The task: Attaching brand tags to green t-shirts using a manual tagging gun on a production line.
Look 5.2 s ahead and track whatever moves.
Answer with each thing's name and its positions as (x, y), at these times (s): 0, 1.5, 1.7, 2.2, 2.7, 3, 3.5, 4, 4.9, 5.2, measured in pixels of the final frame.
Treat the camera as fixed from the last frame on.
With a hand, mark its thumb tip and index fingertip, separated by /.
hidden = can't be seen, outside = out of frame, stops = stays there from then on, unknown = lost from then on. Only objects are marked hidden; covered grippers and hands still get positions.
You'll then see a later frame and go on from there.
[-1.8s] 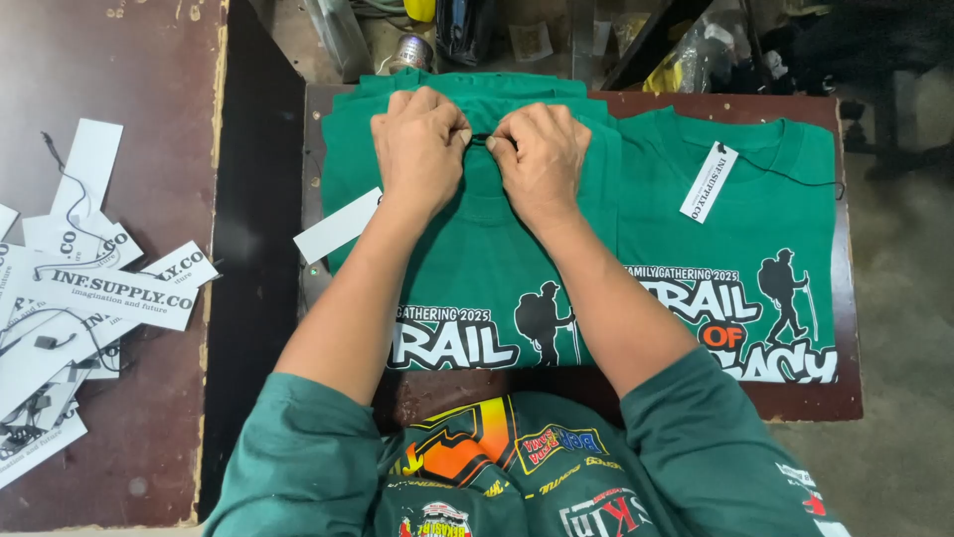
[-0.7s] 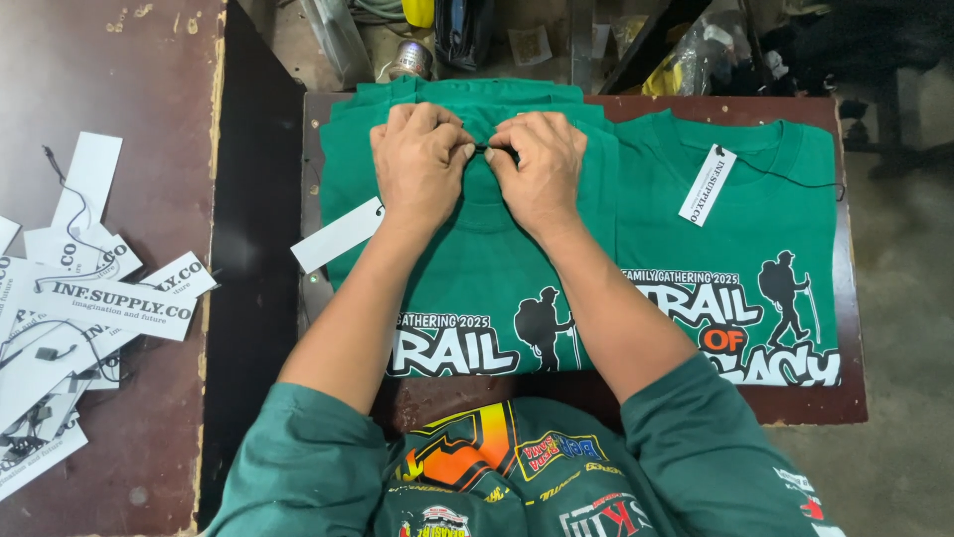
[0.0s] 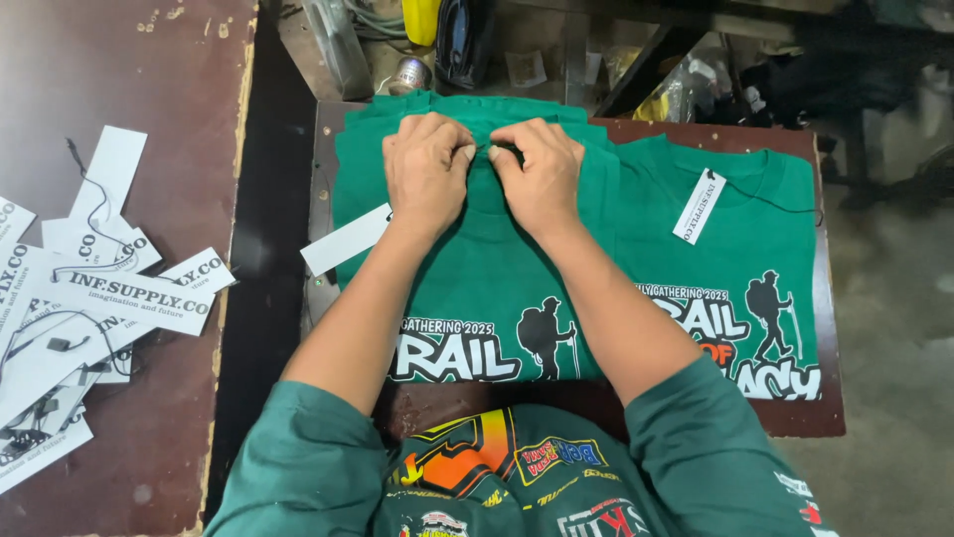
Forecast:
right hand: (492, 150)/(495, 143) (487, 148)/(490, 157) (486, 152)/(491, 161) (497, 151)/(497, 157) (494, 156)/(501, 163) (494, 155)/(502, 161) (492, 152)/(500, 159) (490, 154)/(499, 159) (502, 153)/(510, 168) (505, 150)/(514, 165)

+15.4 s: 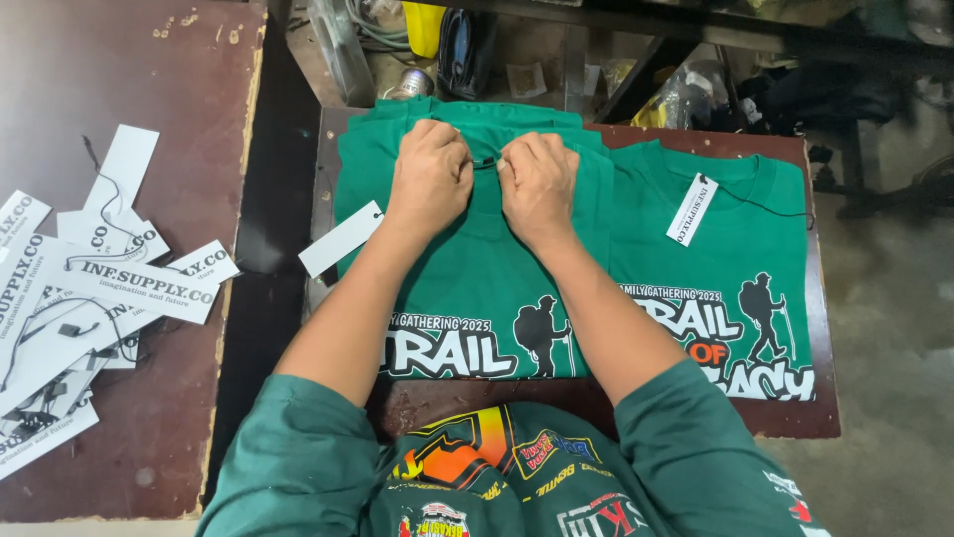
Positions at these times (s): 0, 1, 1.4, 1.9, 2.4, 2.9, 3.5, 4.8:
right hand: (500, 158)/(508, 170) (499, 158)/(509, 170) (497, 160)/(508, 170) (499, 159)/(509, 170) (501, 159)/(508, 169) (499, 159)/(508, 169) (500, 159)/(507, 169) (489, 161)/(492, 156)

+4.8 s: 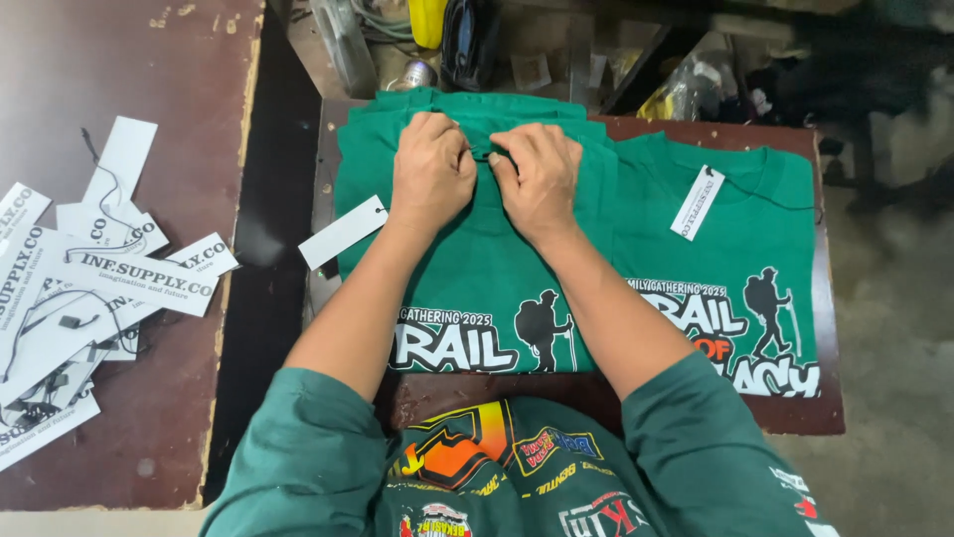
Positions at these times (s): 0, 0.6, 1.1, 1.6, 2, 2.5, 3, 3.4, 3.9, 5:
right hand: (492, 152)/(495, 147) (480, 160)/(492, 167) (481, 159)/(497, 173) (492, 160)/(502, 167) (488, 161)/(502, 161) (510, 169)/(502, 163) (500, 145)/(507, 156) stops

